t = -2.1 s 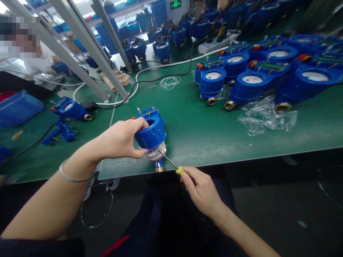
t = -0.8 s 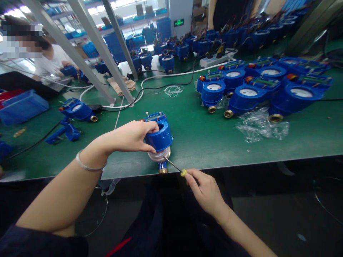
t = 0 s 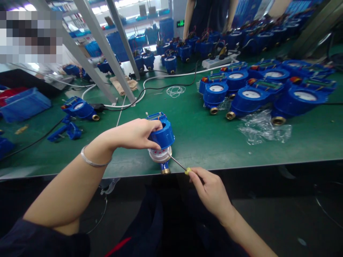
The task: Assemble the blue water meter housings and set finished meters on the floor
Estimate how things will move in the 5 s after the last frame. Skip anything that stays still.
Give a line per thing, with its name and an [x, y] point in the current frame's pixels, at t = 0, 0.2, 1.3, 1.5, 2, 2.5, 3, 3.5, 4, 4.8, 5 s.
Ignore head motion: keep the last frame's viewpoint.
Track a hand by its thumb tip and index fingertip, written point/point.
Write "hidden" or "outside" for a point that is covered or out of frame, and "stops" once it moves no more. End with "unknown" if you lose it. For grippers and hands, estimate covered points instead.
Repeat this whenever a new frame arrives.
yellow and black screwdriver: [189, 171] [190, 171] [188, 164] [180, 156] [192, 166] [190, 157] [208, 142] stops
left hand: [159, 147]/[157, 137] [160, 147]/[157, 137] [159, 147]/[157, 136] [160, 147]/[158, 136] [160, 147]/[156, 137] [159, 148]/[157, 138] [160, 140]/[158, 133] [159, 133]/[157, 126] [159, 140]/[157, 127] [147, 150]/[149, 151] [145, 147]/[143, 147]
right hand: [192, 172]/[188, 176] [191, 170]/[186, 175] [187, 161]/[189, 174] [176, 152]/[182, 165] [191, 164]/[190, 171] [186, 153]/[195, 171] [198, 144]/[200, 137] [159, 148]/[159, 149] [156, 143]/[158, 144] [151, 144]/[152, 146] [152, 144]/[151, 146]

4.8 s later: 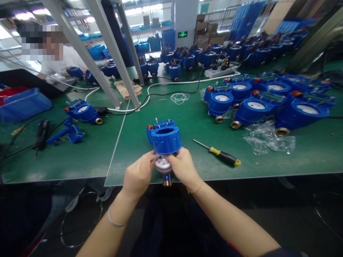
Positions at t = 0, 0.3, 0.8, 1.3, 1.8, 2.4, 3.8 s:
blue water meter: [166, 147] [166, 147] [167, 147] [164, 147] [159, 149] [160, 148] [161, 157]
left hand: [155, 158]/[156, 159] [153, 155]/[150, 154] [151, 155]/[149, 166] [150, 155]/[148, 163] [138, 147]/[134, 155] [161, 158]/[146, 136] [167, 180]/[154, 158]

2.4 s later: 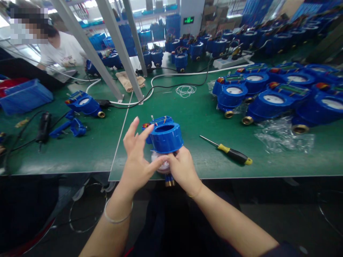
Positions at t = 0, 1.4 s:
blue water meter: [166, 145] [168, 154]
left hand: [167, 155]/[152, 132] [173, 178]/[160, 155]
right hand: [165, 150]/[162, 153] [257, 146]/[270, 130]

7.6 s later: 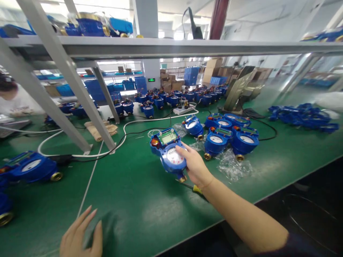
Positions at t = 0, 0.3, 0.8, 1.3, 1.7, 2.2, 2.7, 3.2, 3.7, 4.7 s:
yellow and black screwdriver: [197, 189] [197, 189] [197, 189] [197, 189] [197, 189] [197, 189] [197, 189] [203, 192] [207, 222] [199, 244]
blue water meter: [171, 155] [156, 206] [157, 207] [156, 206] [157, 206] [157, 207] [160, 207] [160, 207] [160, 203] [163, 200]
left hand: [106, 223]/[100, 210] [149, 214]/[129, 192] [148, 204]/[138, 181] [146, 208]/[138, 180] [145, 210]/[140, 178] [146, 209]/[139, 177] [131, 220]/[121, 195] [143, 254]/[155, 247] [160, 231]/[168, 210] [154, 213]/[153, 203]
right hand: [174, 146]/[174, 141] [158, 194]/[163, 182] [162, 204]/[165, 184] [161, 205]/[166, 184] [160, 207]/[166, 184] [159, 207]/[166, 184] [168, 200]/[168, 179] [199, 194]/[200, 187] [208, 224]/[200, 219] [199, 251]/[191, 234]

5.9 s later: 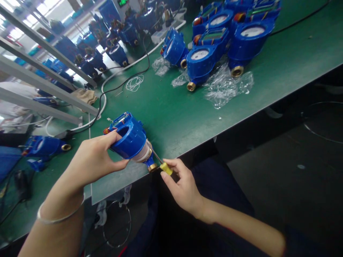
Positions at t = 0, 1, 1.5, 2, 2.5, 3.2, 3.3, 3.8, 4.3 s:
yellow and black screwdriver: [166, 168] [187, 163] [176, 161] [170, 160] [171, 157] [172, 155] [169, 153] [165, 155] [166, 155]
blue water meter: [131, 141] [130, 141] [135, 140] [138, 138] [140, 135] stops
left hand: [125, 155]/[121, 148] [130, 157]/[120, 150] [137, 143]/[127, 141] [139, 139]/[130, 137] [143, 132]/[131, 133] [146, 129]/[132, 132] stops
right hand: [163, 172]/[162, 162] [181, 166]/[180, 159] [175, 161]/[169, 154] [174, 162]/[165, 157] [175, 161]/[166, 152] [178, 158]/[168, 150] [174, 156]/[165, 148] [171, 156]/[161, 148] [173, 158]/[163, 149]

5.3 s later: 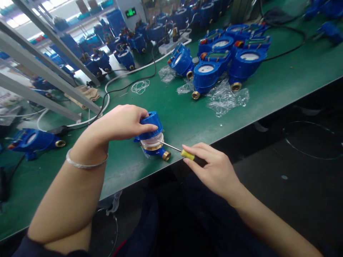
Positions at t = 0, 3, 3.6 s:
yellow and black screwdriver: [188, 155] [204, 117] [187, 146]
left hand: [158, 128]/[142, 130] [145, 137]/[138, 136] [146, 134]/[137, 135]
right hand: [188, 158]/[182, 146] [199, 120]/[197, 121] [188, 148]/[183, 141]

